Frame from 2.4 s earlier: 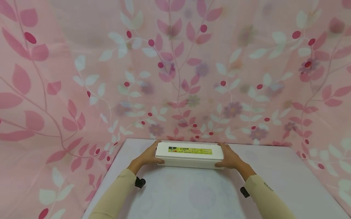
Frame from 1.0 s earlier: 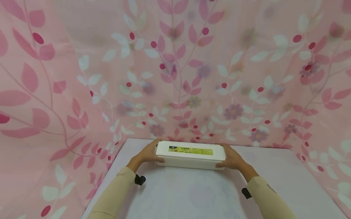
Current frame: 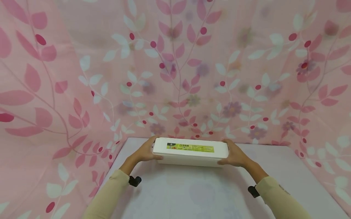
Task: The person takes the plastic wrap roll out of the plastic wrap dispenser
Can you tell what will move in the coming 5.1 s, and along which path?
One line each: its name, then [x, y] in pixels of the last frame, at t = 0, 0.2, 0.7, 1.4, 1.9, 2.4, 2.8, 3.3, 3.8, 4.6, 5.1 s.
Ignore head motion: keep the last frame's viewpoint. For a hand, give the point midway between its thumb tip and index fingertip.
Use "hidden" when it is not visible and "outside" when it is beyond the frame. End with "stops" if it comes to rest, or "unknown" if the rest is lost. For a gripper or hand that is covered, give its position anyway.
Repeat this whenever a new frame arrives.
white dispenser lid with green label: [190, 148] [190, 149] [188, 151] [187, 154] [186, 158] [188, 162] [185, 163] [185, 167] [185, 171] [184, 174] [184, 175]
left hand: [161, 148] [160, 150] [158, 151] [156, 154] [155, 159] [155, 161] [152, 163] [152, 167] [152, 171] [153, 175] [153, 175]
right hand: [219, 152] [218, 154] [216, 155] [216, 159] [215, 162] [217, 166] [215, 167] [215, 171] [214, 175] [213, 180] [212, 180]

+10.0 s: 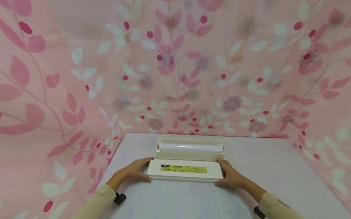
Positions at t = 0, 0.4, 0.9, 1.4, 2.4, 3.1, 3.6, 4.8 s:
left hand: [151, 170] [151, 171] [151, 170] [142, 158] [140, 149] [147, 144] [153, 143] [159, 144]
right hand: [215, 173] [215, 173] [216, 173] [228, 165] [239, 156] [239, 151] [236, 151] [231, 148]

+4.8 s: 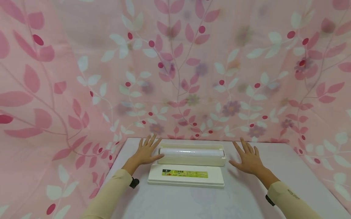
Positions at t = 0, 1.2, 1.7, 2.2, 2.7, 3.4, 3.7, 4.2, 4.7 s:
left hand: [160, 147] [169, 149] [168, 150] [170, 150] [172, 150] [171, 150] stops
right hand: [231, 152] [230, 143] [219, 143] [207, 147] [201, 151] stops

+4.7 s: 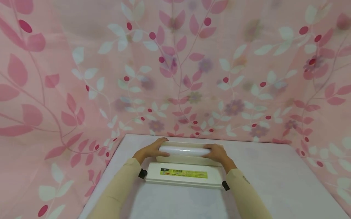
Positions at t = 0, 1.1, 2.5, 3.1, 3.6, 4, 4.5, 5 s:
plastic wrap roll: [190, 151] [190, 151] [191, 148] [191, 146] [191, 144] [192, 143] [191, 144] [197, 143]
right hand: [201, 153] [202, 153] [202, 150] [203, 148] [203, 146] [205, 145] [204, 147] [211, 145]

